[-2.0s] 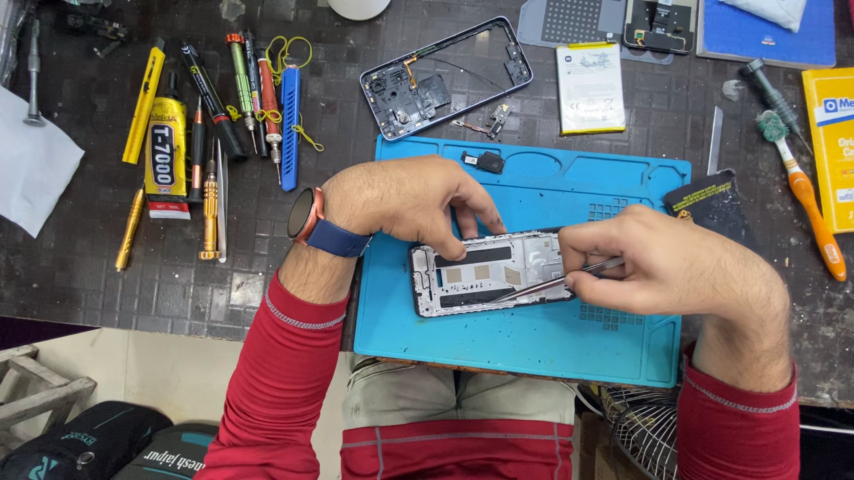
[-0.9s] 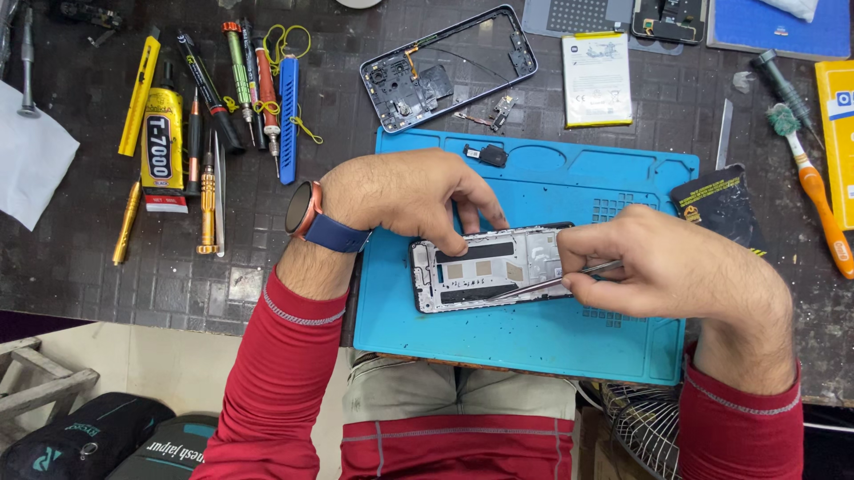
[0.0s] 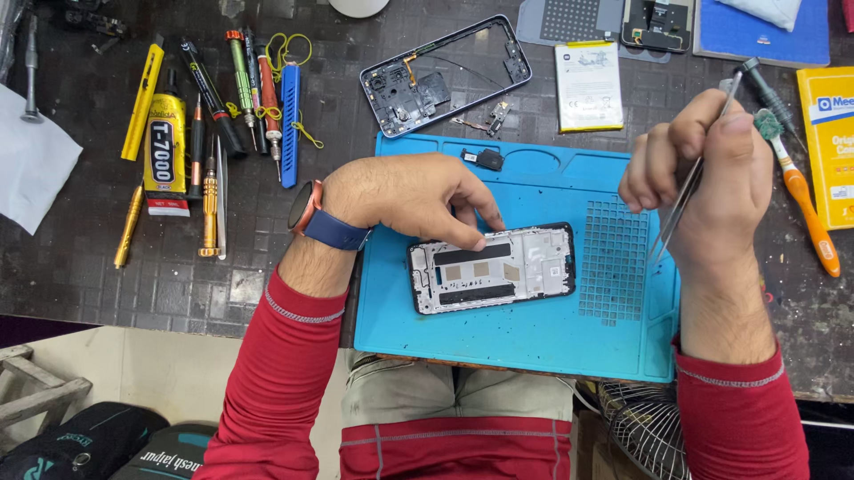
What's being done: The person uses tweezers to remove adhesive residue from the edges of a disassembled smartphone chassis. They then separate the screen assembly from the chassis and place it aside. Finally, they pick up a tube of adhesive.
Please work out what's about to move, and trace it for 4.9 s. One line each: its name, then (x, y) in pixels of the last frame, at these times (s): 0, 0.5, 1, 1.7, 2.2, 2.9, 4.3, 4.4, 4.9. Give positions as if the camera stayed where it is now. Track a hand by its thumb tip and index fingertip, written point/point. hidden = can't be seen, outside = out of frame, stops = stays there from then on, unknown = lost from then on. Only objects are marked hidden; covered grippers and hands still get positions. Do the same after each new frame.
smartphone chassis with silver plate and black rim: (491, 269) (501, 219) (513, 159) (584, 198) (582, 193) (594, 215) (563, 211) (563, 211) (571, 206)
silver metal tweezers: (695, 171) (788, 148) (742, 114) (656, 139) (636, 135) (709, 121) (614, 144) (615, 144) (632, 137)
left hand: (471, 251)/(497, 228) (473, 195)/(503, 193) (512, 100)/(540, 164) (573, 175)/(613, 223) (567, 166)/(600, 241) (551, 152)/(594, 173) (551, 165)/(586, 190) (552, 165)/(587, 190) (544, 159)/(591, 163)
right hand: (747, 123)/(690, 168) (848, 95)/(780, 143) (781, 84)/(747, 121) (601, 145)/(630, 135) (581, 146)/(615, 132) (629, 139)/(676, 120) (567, 170)/(597, 143) (566, 170)/(598, 144) (573, 170)/(611, 137)

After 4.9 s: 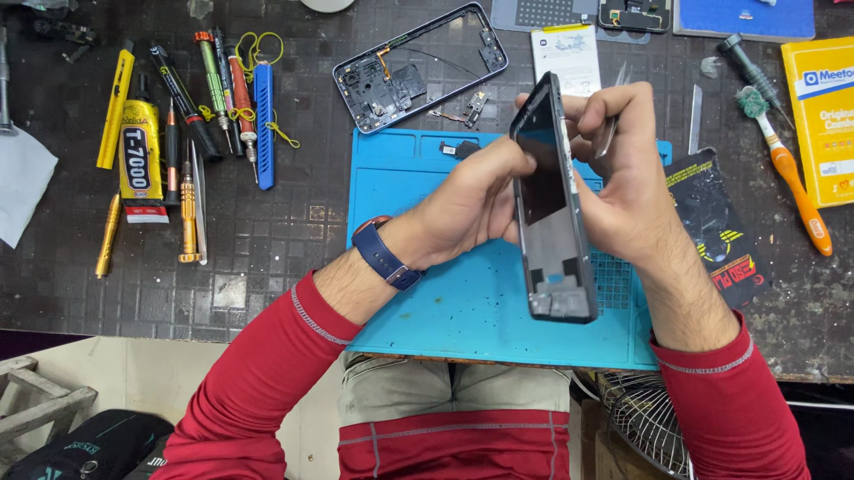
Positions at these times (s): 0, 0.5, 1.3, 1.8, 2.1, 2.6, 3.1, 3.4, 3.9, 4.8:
smartphone chassis with silver plate and black rim: (552, 197) (550, 147) (487, 245) (500, 286) (495, 289) (497, 291) (497, 290) (497, 291) (504, 288) (504, 281)
silver metal tweezers: (610, 123) (679, 121) (541, 206) (608, 263) (628, 290) (630, 287) (628, 286) (635, 298) (651, 298) (648, 283)
left hand: (522, 149)/(573, 151) (551, 149)/(499, 79) (469, 255)/(467, 232) (478, 295)/(466, 276) (478, 299)/(455, 279) (476, 294)/(451, 284) (474, 289)/(450, 282) (478, 292)/(450, 283) (483, 293)/(454, 275) (476, 280)/(446, 266)
right hand: (550, 160)/(589, 123) (594, 163)/(647, 144) (501, 263)/(526, 237) (513, 295)/(554, 279) (500, 295)/(560, 295) (497, 297)/(566, 311) (496, 294)/(566, 308) (496, 299)/(581, 301) (510, 298)/(599, 295) (506, 283)/(599, 287)

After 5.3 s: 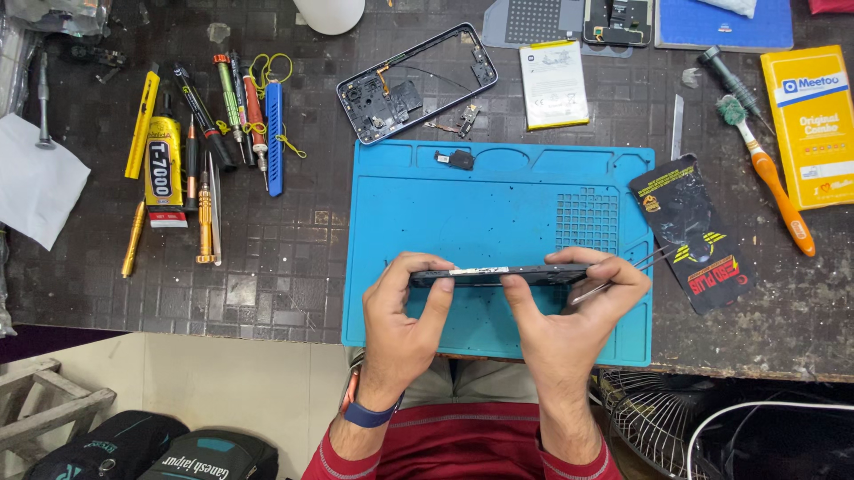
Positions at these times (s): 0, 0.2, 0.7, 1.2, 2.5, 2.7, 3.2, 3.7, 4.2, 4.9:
smartphone chassis with silver plate and black rim: (498, 276) (500, 276) (480, 292) (473, 240) (472, 226) (472, 226) (494, 281) (483, 286) (472, 269) (470, 271)
silver metal tweezers: (618, 277) (621, 282) (617, 314) (614, 300) (601, 269) (610, 272) (603, 269) (615, 292) (621, 312) (484, 318)
left hand: (449, 277)/(447, 267) (448, 278)/(445, 268) (421, 258)/(404, 238) (457, 192)/(440, 161) (453, 146)/(462, 147) (461, 156)/(456, 147) (475, 267)/(484, 243) (466, 280)/(473, 246) (466, 261)/(470, 245) (463, 256)/(468, 238)
right hand: (506, 275)/(590, 267) (513, 278)/(594, 275) (584, 301)/(600, 272) (602, 282)/(597, 267) (603, 271)/(593, 250) (622, 273)/(609, 254) (580, 264)/(603, 258) (590, 284)/(612, 281) (591, 305)/(596, 297) (485, 319)/(479, 298)

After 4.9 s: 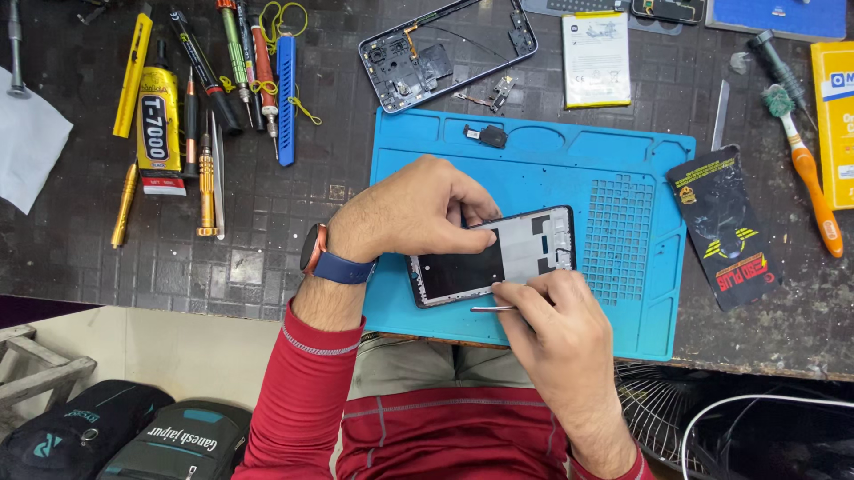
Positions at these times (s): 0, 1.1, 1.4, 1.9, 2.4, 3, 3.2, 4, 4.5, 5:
silver metal tweezers: (504, 308) (648, 304) (682, 298) (657, 297) (665, 296) (663, 297) (652, 297) (649, 299) (644, 301) (625, 303)
right hand: (504, 309)/(501, 288) (624, 299)/(609, 283) (663, 287)/(683, 271) (631, 286)/(648, 286) (646, 285)/(658, 287) (644, 285)/(656, 286) (630, 283)/(643, 290) (626, 284)/(641, 290) (618, 287)/(635, 292) (600, 294)/(619, 293)

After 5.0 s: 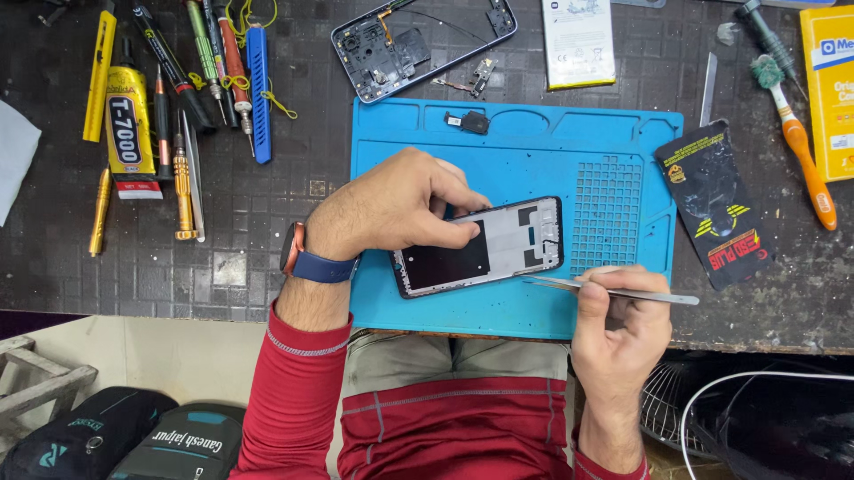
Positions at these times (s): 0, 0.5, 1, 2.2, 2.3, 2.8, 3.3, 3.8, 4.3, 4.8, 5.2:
silver metal tweezers: (614, 291) (619, 296) (595, 299) (550, 311) (567, 313) (525, 311) (518, 308) (520, 314) (480, 315) (479, 312) (520, 320)
right hand: (588, 282)/(609, 280) (586, 284)/(607, 284) (573, 287)/(594, 286) (526, 299)/(545, 299) (534, 296)/(557, 295) (503, 304)/(518, 302) (497, 301)/(512, 297) (490, 302)/(503, 297) (456, 311)/(470, 302) (459, 307)/(473, 302) (488, 319)/(479, 324)

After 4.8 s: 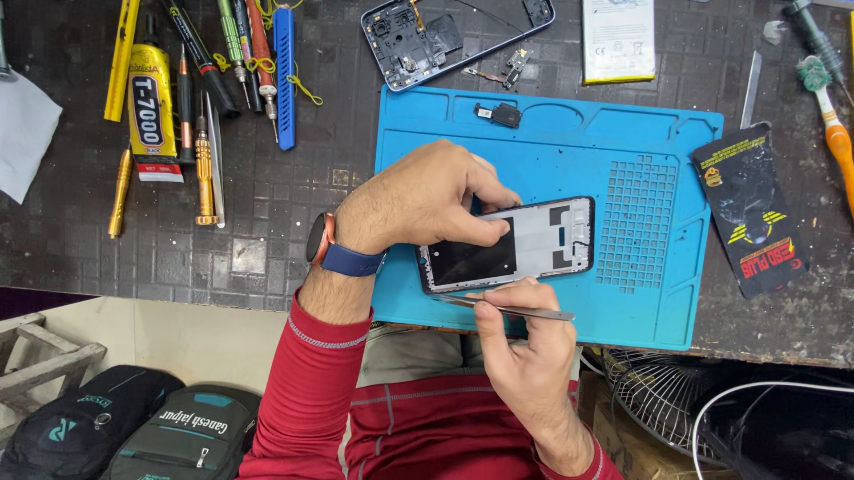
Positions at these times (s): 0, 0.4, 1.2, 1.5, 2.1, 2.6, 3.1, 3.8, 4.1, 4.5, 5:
smartphone chassis with silver plate and black rim: (506, 245) (505, 246) (506, 244) (508, 244) (506, 244) (506, 243) (506, 241) (534, 215) (526, 190) (505, 190) (491, 186)
silver metal tweezers: (503, 307) (548, 317) (430, 304) (423, 298) (455, 287) (434, 307) (420, 303) (568, 310) (658, 304) (628, 284) (626, 277)
left hand: (498, 233)/(515, 211) (499, 233)/(515, 211) (500, 232)/(514, 211) (502, 233)/(515, 210) (502, 231)/(512, 209) (502, 231)/(509, 209) (501, 231)/(508, 209) (505, 224)/(517, 183) (495, 227)/(523, 158) (490, 230)/(515, 153) (502, 153)/(511, 82)
right hand: (482, 300)/(497, 296) (514, 315)/(504, 319) (428, 304)/(438, 295) (430, 302)/(438, 291) (454, 298)/(461, 289) (434, 313)/(441, 298) (434, 310)/(433, 295) (551, 304)/(531, 308) (687, 309)/(626, 287) (640, 279)/(628, 259) (638, 271)/(633, 256)

